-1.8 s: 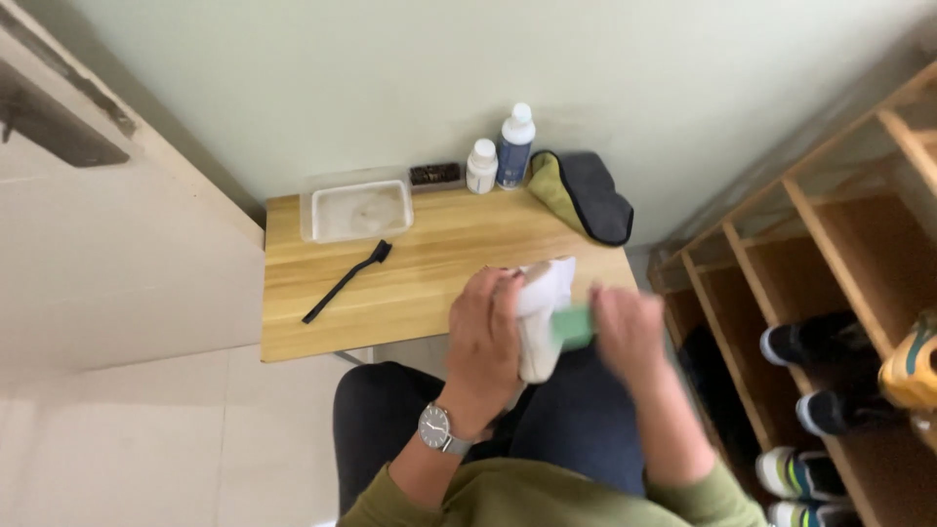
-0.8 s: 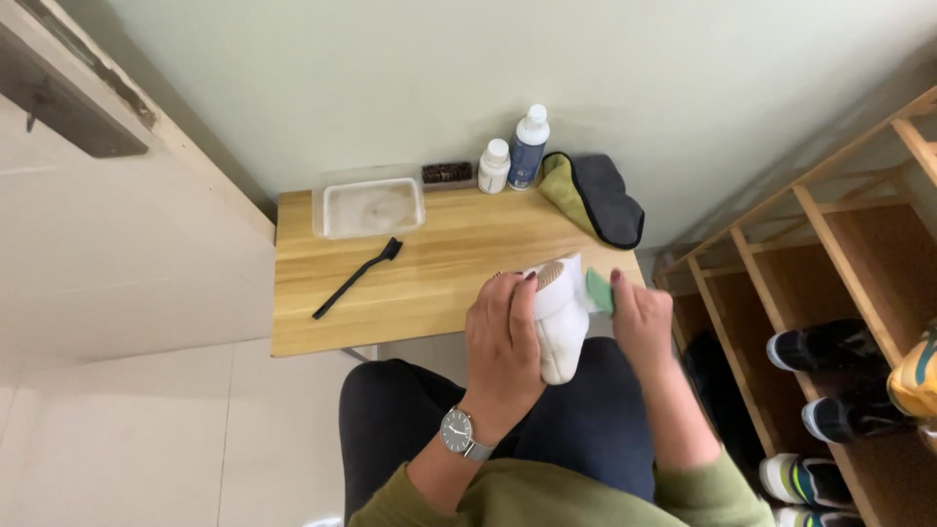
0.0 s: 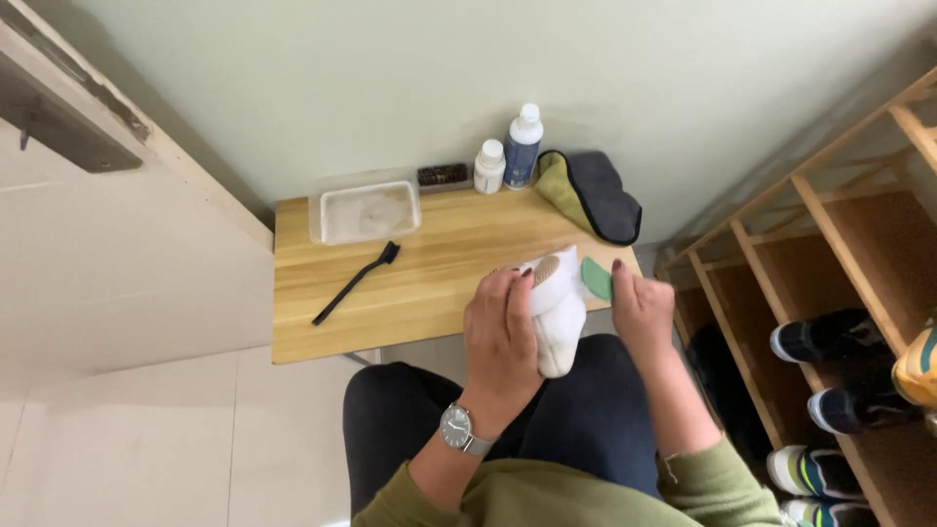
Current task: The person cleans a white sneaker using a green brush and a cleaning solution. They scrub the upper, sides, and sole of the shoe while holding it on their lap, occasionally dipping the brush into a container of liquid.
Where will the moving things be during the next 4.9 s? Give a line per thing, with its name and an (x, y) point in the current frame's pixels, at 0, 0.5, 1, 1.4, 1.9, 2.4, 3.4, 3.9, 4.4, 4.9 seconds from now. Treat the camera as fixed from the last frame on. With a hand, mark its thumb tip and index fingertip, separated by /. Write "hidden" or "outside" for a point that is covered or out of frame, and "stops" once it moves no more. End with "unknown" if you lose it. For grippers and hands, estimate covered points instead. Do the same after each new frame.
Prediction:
white sneaker: (556, 307) (555, 310) (565, 317) (545, 312) (546, 297) (518, 291) (498, 282) (502, 288) (515, 285) (505, 285)
green scrubbing brush: (597, 280) (595, 296) (610, 313) (627, 311) (627, 307) (587, 320) (565, 317) (571, 324) (563, 330) (563, 320)
left hand: (527, 305)/(529, 272) (525, 308)/(527, 274) (551, 306)/(568, 269) (541, 314)/(532, 279) (505, 323)/(502, 257) (566, 338)/(530, 287) (558, 337)/(509, 275) (563, 347)/(517, 285) (571, 348)/(516, 291) (561, 353)/(520, 303)
right hand: (618, 264)/(624, 303) (610, 278)/(610, 319) (634, 281)/(634, 319) (653, 283)/(646, 335) (646, 283)/(638, 335) (625, 288)/(627, 333) (590, 295)/(589, 330) (597, 298)/(600, 307) (595, 302)/(599, 333) (594, 298)/(604, 331)

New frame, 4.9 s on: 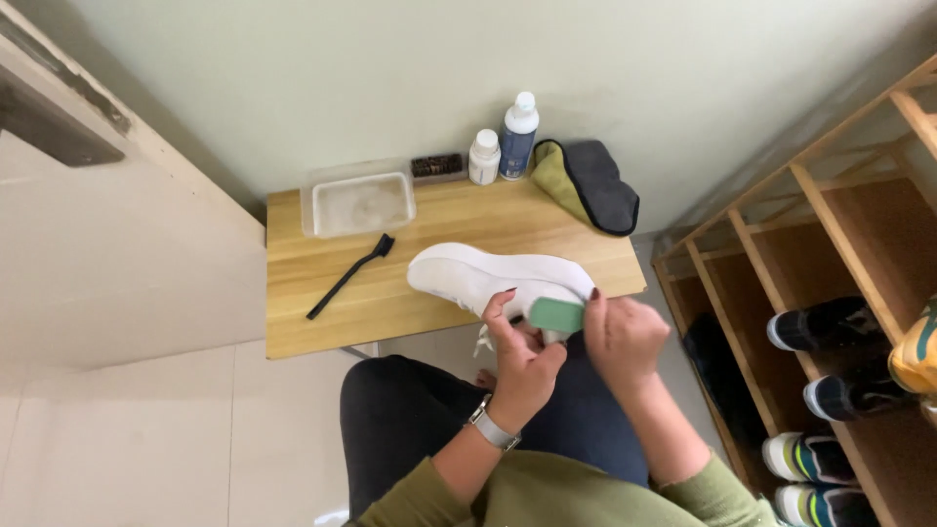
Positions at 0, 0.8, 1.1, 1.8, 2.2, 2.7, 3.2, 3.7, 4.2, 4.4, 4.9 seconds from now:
white sneaker: (501, 280) (511, 276) (507, 275) (539, 334) (533, 338) (542, 337) (540, 328) (537, 323) (540, 329) (542, 317) (540, 321)
green scrubbing brush: (559, 315) (573, 322) (579, 321) (568, 360) (566, 353) (551, 374) (551, 353) (577, 308) (571, 313) (558, 331) (569, 304)
left hand: (557, 348)/(516, 297) (557, 343)/(504, 292) (550, 339)/(493, 290) (542, 324)/(516, 275) (527, 313)/(496, 268) (529, 315)/(502, 271) (512, 309)/(497, 278) (511, 313)/(500, 284) (497, 311)/(486, 288) stops
right hand: (590, 292)/(601, 325) (607, 297)/(616, 330) (607, 297)/(614, 321) (579, 314)/(593, 330) (582, 316)/(595, 338) (568, 331)/(582, 354) (576, 320)/(590, 335) (596, 289)/(609, 321) (591, 301)/(600, 322) (586, 312)/(596, 345) (600, 301)/(602, 301)

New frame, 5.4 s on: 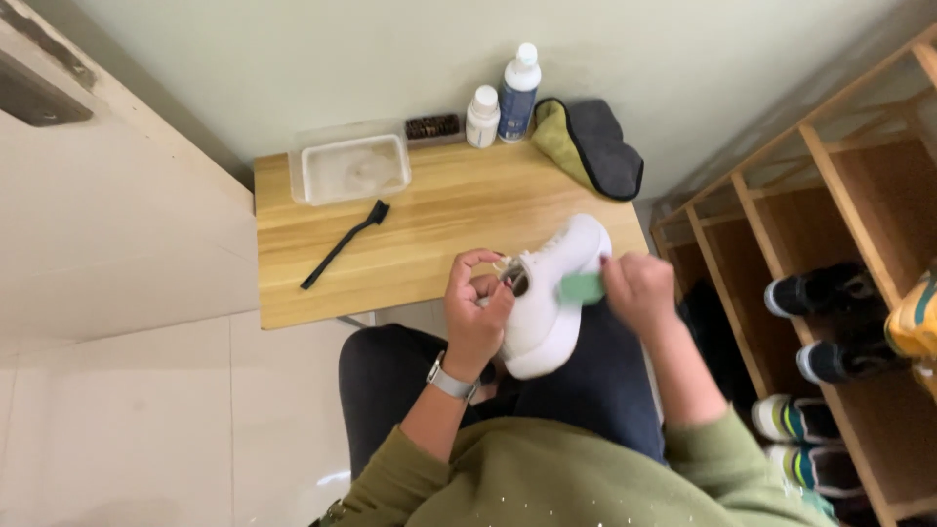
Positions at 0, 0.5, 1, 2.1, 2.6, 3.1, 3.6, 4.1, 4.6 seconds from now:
white sneaker: (550, 296) (551, 302) (551, 301) (552, 295) (543, 288) (536, 292) (535, 288) (541, 278) (538, 277)
green scrubbing brush: (583, 288) (577, 321) (560, 338) (594, 257) (592, 277) (660, 235) (568, 311) (562, 300) (564, 296)
left hand: (507, 286)/(496, 262) (516, 295)/(508, 264) (515, 294)/(511, 262) (513, 290)/(511, 257) (500, 284)/(493, 256) (491, 295)/(486, 269) (485, 289)/(478, 268) (498, 287)/(497, 265) (497, 291)/(497, 266)
right hand: (598, 266)/(615, 297) (600, 287)/(609, 307) (580, 305)/(590, 328) (625, 253)/(630, 275) (613, 264)/(615, 299) (676, 232)/(653, 257) (585, 313)/(591, 304) (584, 295)/(589, 298) (582, 293)/(591, 291)

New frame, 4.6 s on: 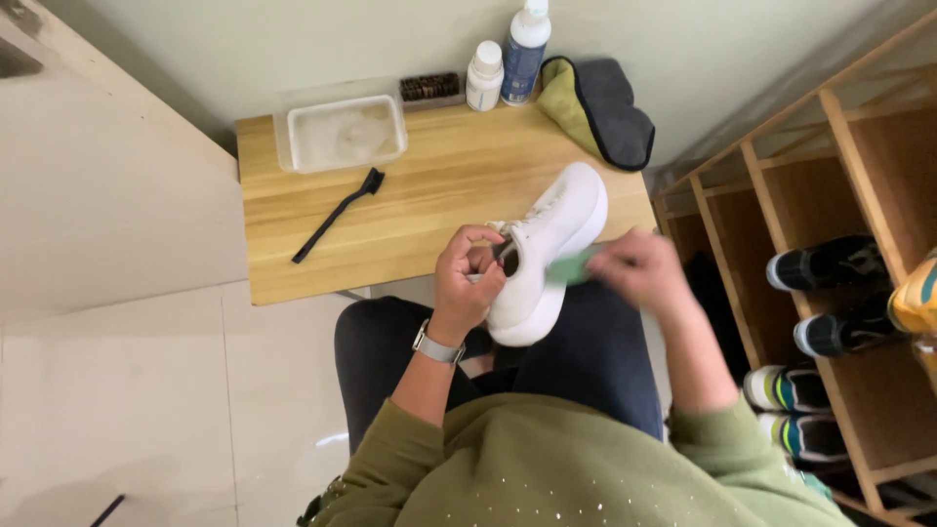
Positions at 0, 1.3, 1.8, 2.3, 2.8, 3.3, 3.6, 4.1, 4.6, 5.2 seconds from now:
white sneaker: (545, 249) (540, 247) (547, 245) (511, 192) (505, 190) (509, 189) (509, 188) (502, 198) (510, 202) (514, 199)
green scrubbing brush: (571, 268) (576, 253) (566, 277) (637, 233) (556, 176) (383, 126) (384, 142) (403, 137) (410, 135) (400, 134)
left hand: (502, 264)/(501, 237) (494, 265)/(494, 235) (505, 270)/(504, 245) (508, 270)/(473, 225) (501, 272)/(456, 217) (499, 276)/(459, 222) (498, 275)/(455, 220) (499, 274)/(457, 222) (505, 280)/(468, 225) (506, 274)/(461, 218)
right hand: (590, 265)/(599, 263) (589, 255)/(599, 253) (577, 275)/(590, 273) (645, 237)/(649, 243) (572, 182)/(582, 177) (412, 128)/(402, 119) (408, 129)/(402, 132) (430, 146)/(421, 138) (442, 139)/(437, 145) (426, 135)/(440, 162)

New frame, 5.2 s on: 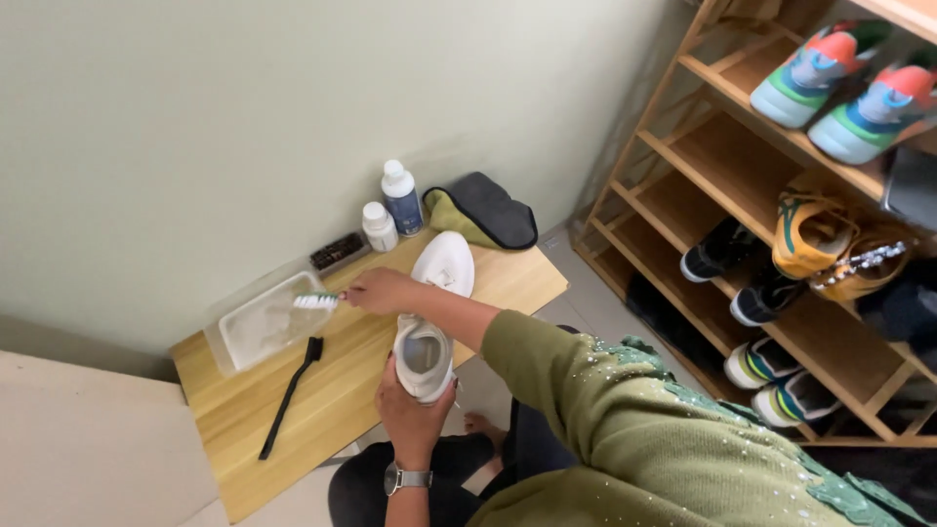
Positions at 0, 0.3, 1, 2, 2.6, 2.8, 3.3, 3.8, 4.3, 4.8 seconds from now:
green scrubbing brush: (319, 300) (323, 281) (492, 324) (469, 329) (464, 325) (458, 372) (459, 373) (468, 326) (479, 301) (473, 318)
left hand: (453, 381)/(395, 349) (450, 386)/(393, 347) (420, 359)/(407, 377) (434, 375)/(415, 390) (472, 396)/(393, 382) (457, 387)/(389, 376) (452, 393)/(391, 376) (445, 389)/(401, 368) (444, 390)/(403, 369) (455, 384)/(408, 372)
right hand: (342, 291)/(363, 307) (348, 284)/(348, 277) (504, 321)/(505, 313) (475, 324)/(487, 312) (473, 327)/(486, 315) (461, 370)/(477, 352) (460, 372)/(477, 356) (488, 316)/(500, 309) (493, 298)/(506, 291) (516, 293)/(514, 292)

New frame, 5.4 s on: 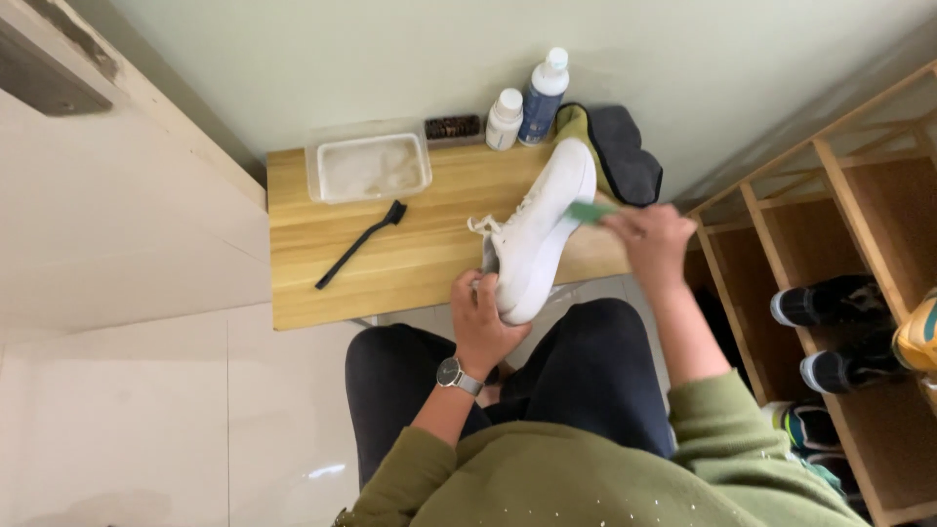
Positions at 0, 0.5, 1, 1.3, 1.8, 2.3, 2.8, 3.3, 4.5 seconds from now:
green scrubbing brush: (593, 214) (581, 207) (547, 244) (555, 232) (542, 261) (540, 255) (552, 247) (605, 201) (543, 261)
left hand: (524, 305)/(494, 278) (523, 308)/(498, 281) (531, 309)/(487, 280) (517, 308)/(486, 273) (532, 304)/(491, 260) (515, 287)/(490, 253) (514, 288)/(496, 258) stops
right hand: (597, 223)/(618, 217) (599, 217)/(617, 211) (555, 252)/(566, 244) (593, 237)/(604, 233) (553, 267)/(568, 260) (578, 249)/(590, 254) (589, 249)/(592, 260) (611, 215)/(630, 207) (556, 280)/(570, 273)

